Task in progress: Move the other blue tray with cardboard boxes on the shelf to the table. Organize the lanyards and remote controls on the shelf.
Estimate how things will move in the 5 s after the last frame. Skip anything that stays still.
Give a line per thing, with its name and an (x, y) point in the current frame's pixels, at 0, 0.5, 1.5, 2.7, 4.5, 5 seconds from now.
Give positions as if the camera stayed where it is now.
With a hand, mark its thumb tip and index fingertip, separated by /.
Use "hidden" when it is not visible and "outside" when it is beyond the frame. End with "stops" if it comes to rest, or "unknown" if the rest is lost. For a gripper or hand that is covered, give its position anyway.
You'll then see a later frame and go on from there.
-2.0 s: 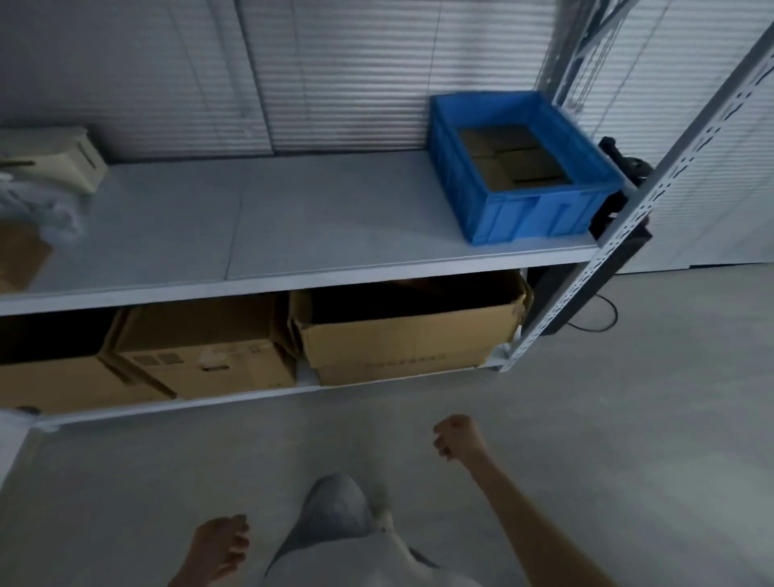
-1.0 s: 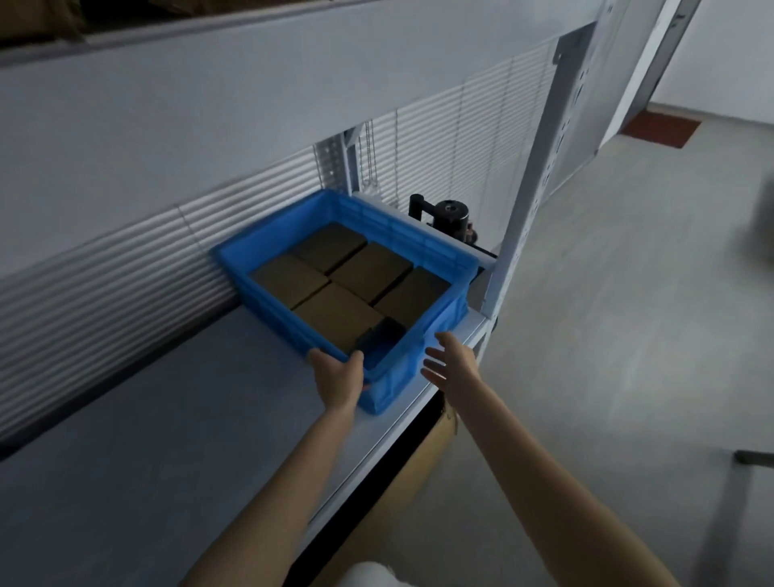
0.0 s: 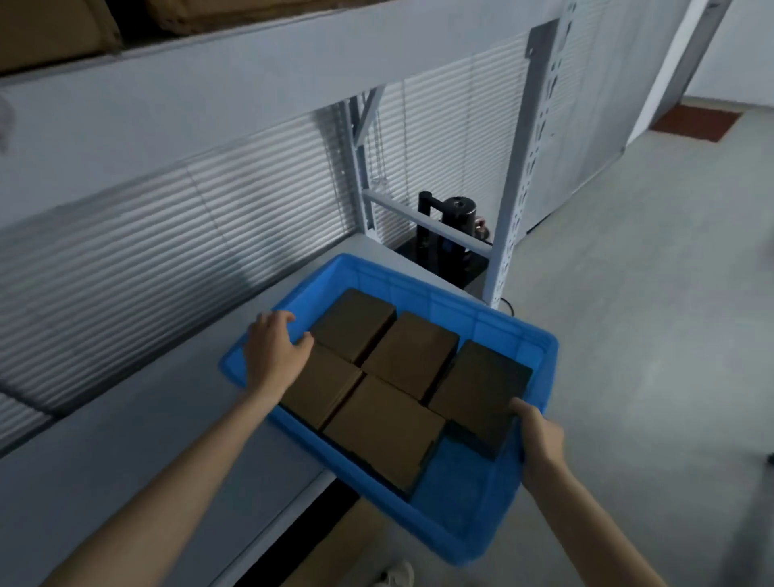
left hand: (307, 335)/(292, 324) (330, 304)/(317, 305) outside outside unknown
right hand: (506, 409)/(506, 416) (522, 434)/(524, 440) unknown

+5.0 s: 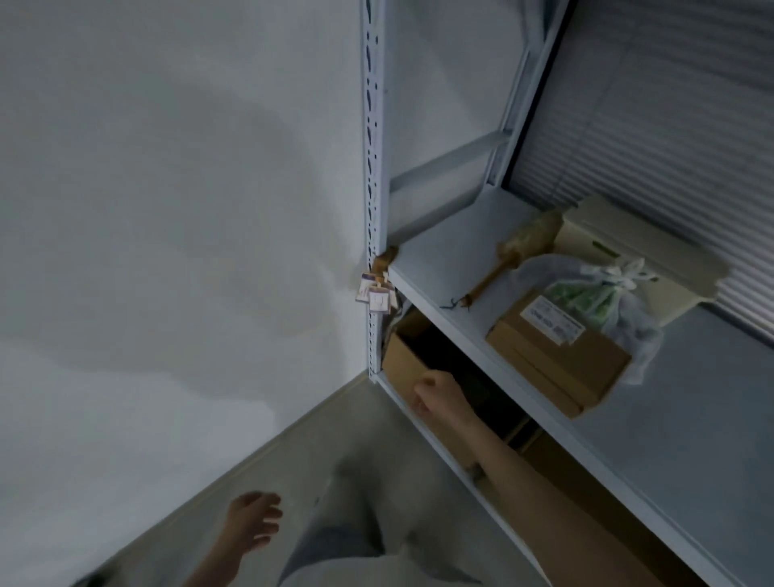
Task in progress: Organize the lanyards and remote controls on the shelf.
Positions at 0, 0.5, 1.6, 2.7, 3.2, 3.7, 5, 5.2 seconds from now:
bunch of brown lanyards with badge holders: (379, 288) (379, 288) (378, 291) (429, 256) (444, 259) (441, 272) (439, 207) (440, 191)
left hand: (276, 503)/(282, 515) (373, 262)/(362, 260) (387, 242)/(382, 249) (444, 174)/(445, 179) (462, 187)/(467, 212) (438, 239)/(442, 247) (427, 163)/(443, 162) (420, 150)/(438, 143)
right hand: (420, 392)/(417, 401) (398, 271)/(388, 276) (405, 249)/(400, 246) (422, 220)/(428, 225) (456, 215)/(453, 217) (459, 225)/(460, 221) (482, 179)/(480, 160) (493, 170)/(495, 166)

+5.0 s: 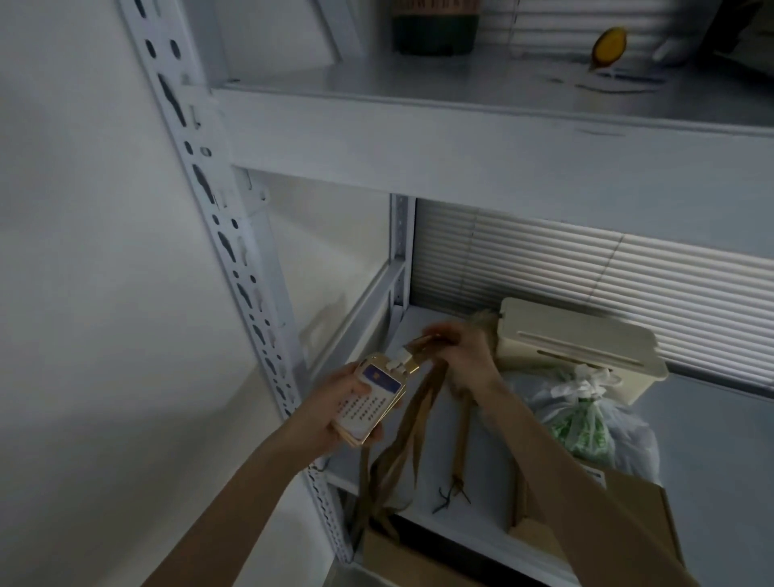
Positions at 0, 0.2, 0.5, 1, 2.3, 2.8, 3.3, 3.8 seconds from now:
bunch of brown lanyards with badge holders: (382, 390) (374, 369) (389, 353) (367, 396) (406, 411) (404, 401) (404, 394) (402, 391)
left hand: (376, 392)/(392, 377) (359, 378)/(381, 363) (378, 351)/(402, 346) (353, 417)/(367, 402) (405, 450)/(379, 430) (398, 431)/(374, 406) (398, 439)/(375, 415) (400, 436)/(374, 403)
right hand: (428, 353)/(419, 338) (434, 340)/(432, 331) (416, 374)/(400, 325) (439, 328)/(423, 313) (420, 380)/(435, 376) (424, 348)/(434, 352) (426, 387)/(434, 378) (423, 384)/(434, 378)

